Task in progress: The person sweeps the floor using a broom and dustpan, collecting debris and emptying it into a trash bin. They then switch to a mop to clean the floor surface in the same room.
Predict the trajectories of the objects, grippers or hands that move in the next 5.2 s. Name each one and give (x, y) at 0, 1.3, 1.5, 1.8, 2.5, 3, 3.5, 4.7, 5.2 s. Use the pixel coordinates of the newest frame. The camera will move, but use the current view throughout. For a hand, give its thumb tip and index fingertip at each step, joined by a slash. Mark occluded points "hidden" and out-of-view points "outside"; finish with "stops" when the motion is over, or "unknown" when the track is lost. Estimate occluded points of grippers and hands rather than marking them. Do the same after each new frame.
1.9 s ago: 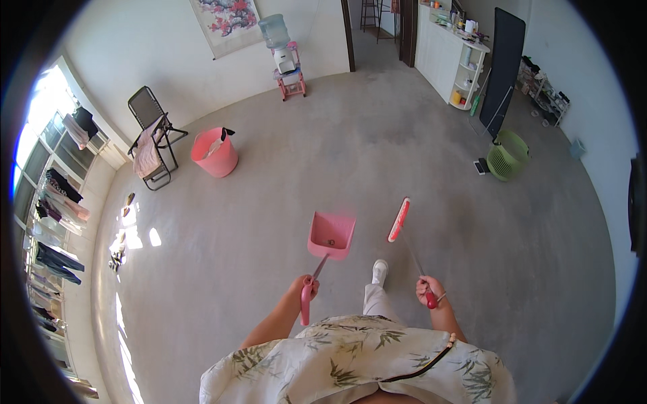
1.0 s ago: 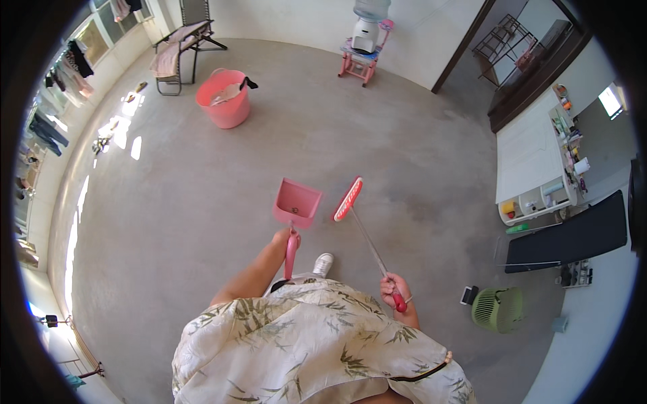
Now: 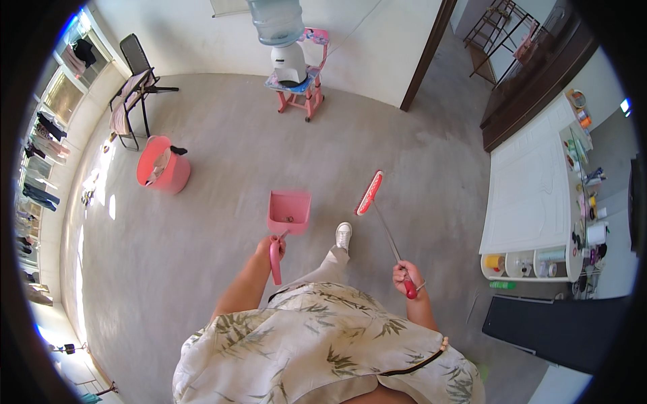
pink long-handled dustpan: (289, 213) (348, 111) (348, 108) (344, 107) (353, 97) (362, 91) (353, 72) (353, 73) (358, 83)
red broom with metal handle: (370, 193) (397, 84) (376, 71) (350, 83) (349, 77) (342, 68) (343, 57) (338, 55) (330, 60)
left hand: (276, 235)/(275, 237) (344, 134)/(346, 134) (349, 131)/(350, 131) (349, 133)/(350, 132) (374, 115)/(375, 112) (388, 111)/(390, 110) (381, 91)/(381, 92) (387, 90)/(386, 92) (390, 98)/(389, 102)
right hand: (399, 261)/(400, 266) (428, 103)/(431, 105) (426, 98)/(426, 100) (409, 105)/(413, 109) (410, 86)/(413, 88) (396, 71)/(401, 73) (409, 71)/(413, 72) (401, 68)/(397, 69) (381, 73)/(378, 75)

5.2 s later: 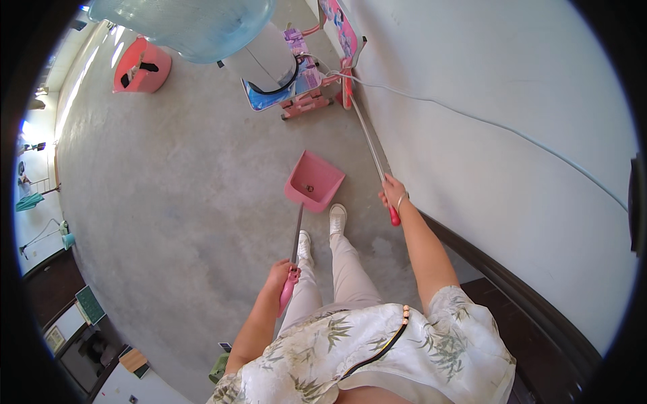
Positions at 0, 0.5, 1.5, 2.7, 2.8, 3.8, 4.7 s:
pink long-handled dustpan: (314, 182) (306, 196) (287, 231) (291, 256) (293, 256) (331, 271) (326, 277)
red broom with metal handle: (347, 87) (356, 113) (346, 145) (370, 204) (366, 199) (389, 248) (383, 263)
left hand: (295, 265)/(294, 262) (287, 270)/(289, 271) (262, 291)/(264, 294) (258, 305)/(259, 307) (258, 304)/(259, 307) (285, 292)/(285, 299) (284, 292)/(283, 294)
right hand: (384, 183)/(384, 176) (394, 237)/(396, 223) (381, 224)/(385, 229) (365, 285)/(371, 272) (365, 279)/(370, 267) (379, 333)/(386, 323) (350, 322)/(354, 315)

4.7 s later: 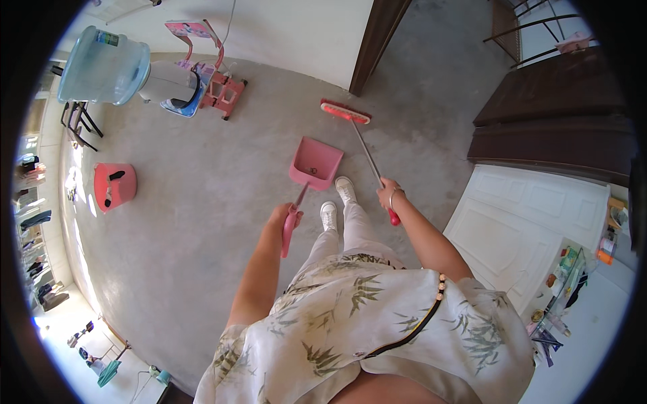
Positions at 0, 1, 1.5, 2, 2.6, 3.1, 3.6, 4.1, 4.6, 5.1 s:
pink long-handled dustpan: (315, 164) (360, 141) (406, 94) (410, 64) (409, 53) (412, 37) (420, 32) (423, 37) (463, 67) (469, 69)
red broom with metal handle: (346, 112) (386, 121) (467, 113) (455, 72) (477, 53) (452, 20) (445, 0) (454, 7) (473, 27) (477, 39)
left hand: (293, 207)/(296, 211) (347, 157)/(346, 160) (420, 91)/(421, 95) (429, 46)/(430, 49) (437, 24)/(437, 27) (444, 11)/(446, 13) (463, 11)/(465, 13) (479, 23)/(480, 23) (509, 38)/(511, 39) (520, 47)/(524, 50)
right hand: (378, 191)/(379, 185) (423, 210)/(421, 205) (482, 155)/(480, 156) (484, 92)/(484, 94) (496, 62)/(495, 63) (495, 31)/(491, 35) (487, 6)/(484, 7) (502, 16)/(498, 20) (528, 44)/(523, 43) (538, 55)/(535, 56)

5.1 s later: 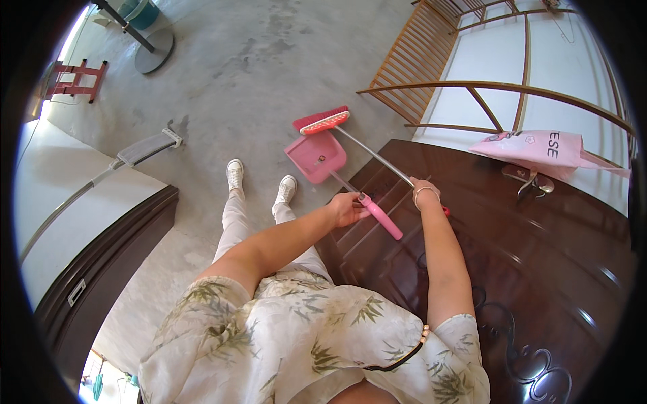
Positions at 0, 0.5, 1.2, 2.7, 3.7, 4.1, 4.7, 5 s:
white flat mop with steel pole: (71, 199) (71, 199) (71, 199) (206, 7) hidden hidden hidden hidden
left hand: (359, 194)/(366, 198) (262, 169)/(269, 169) (73, 207)/(71, 218) (186, 61)/(196, 64) outside unknown
right hand: (416, 188)/(414, 182) (420, 183)/(421, 172) (154, 140)/(154, 124) outside unknown

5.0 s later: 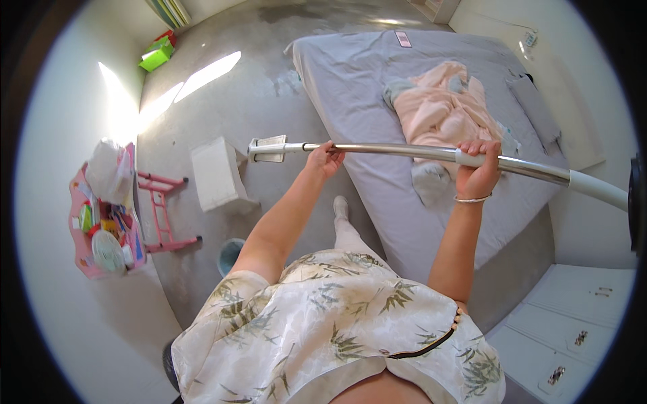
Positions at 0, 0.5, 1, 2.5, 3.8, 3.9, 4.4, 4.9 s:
white flat mop with steel pole: (394, 149) (316, 53) (281, 19) outside outside outside outside outside
left hand: (329, 143)/(331, 147) (265, 69)/(266, 71) (219, 43)/(228, 42) (254, 6)/(256, 6) (254, 6)/(256, 5) (254, 6)/(256, 6) (261, 9)/(264, 10) (264, 11)/(266, 12)
right hand: (498, 144)/(483, 153) (381, 17)/(377, 24) outside outside outside outside outside outside

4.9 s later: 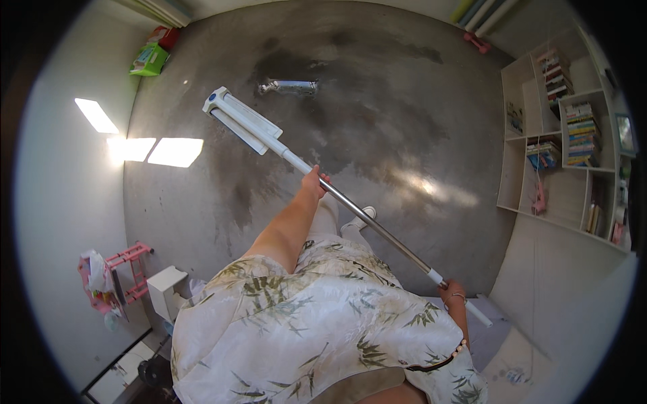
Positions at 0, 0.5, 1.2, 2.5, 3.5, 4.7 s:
white flat mop with steel pole: (349, 204) (345, 168) (364, 140) (387, 79) (437, 38) (366, 16)
left hand: (316, 165)/(318, 170) (314, 143)/(318, 147) (356, 130)/(358, 134) (357, 88)/(365, 89) (411, 46)/(414, 46) (327, 108)/(326, 101)
right hand: (439, 288)/(445, 286) (462, 251)/(472, 248) (452, 184)/(453, 171) (475, 67)/(480, 64) outside unknown

